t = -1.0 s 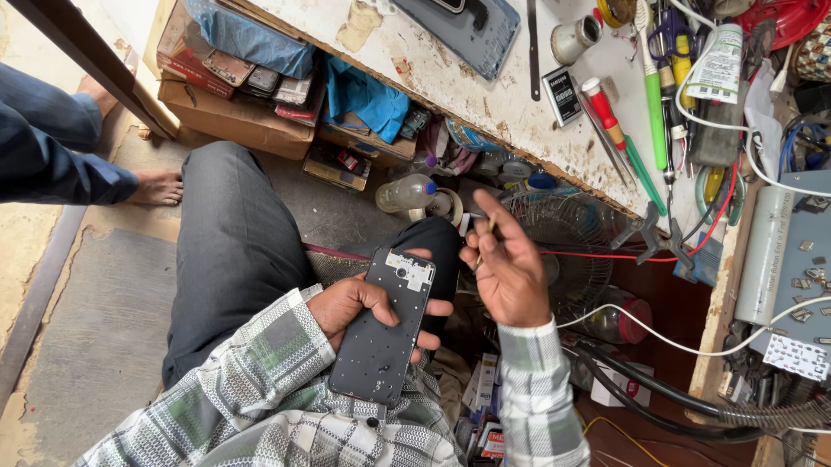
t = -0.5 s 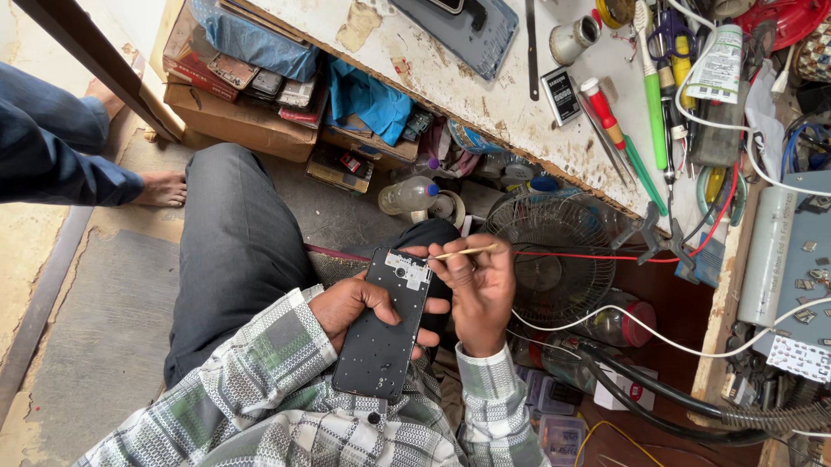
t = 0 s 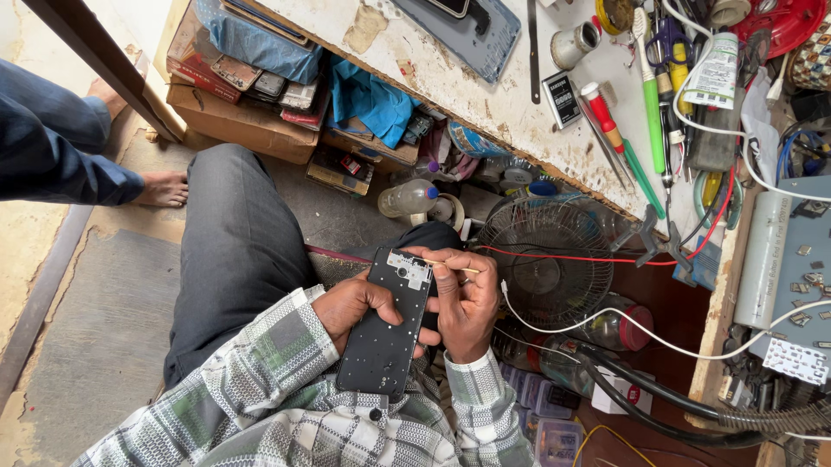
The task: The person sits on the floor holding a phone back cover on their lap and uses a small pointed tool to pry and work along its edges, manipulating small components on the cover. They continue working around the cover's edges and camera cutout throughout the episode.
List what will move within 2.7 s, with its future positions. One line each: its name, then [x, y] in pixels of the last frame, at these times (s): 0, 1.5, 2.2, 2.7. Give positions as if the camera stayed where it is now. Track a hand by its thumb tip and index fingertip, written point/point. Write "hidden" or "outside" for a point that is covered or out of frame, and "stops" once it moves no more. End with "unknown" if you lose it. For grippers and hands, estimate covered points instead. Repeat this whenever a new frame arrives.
left hand: [394, 312]/[430, 284] [390, 312]/[427, 309] stops

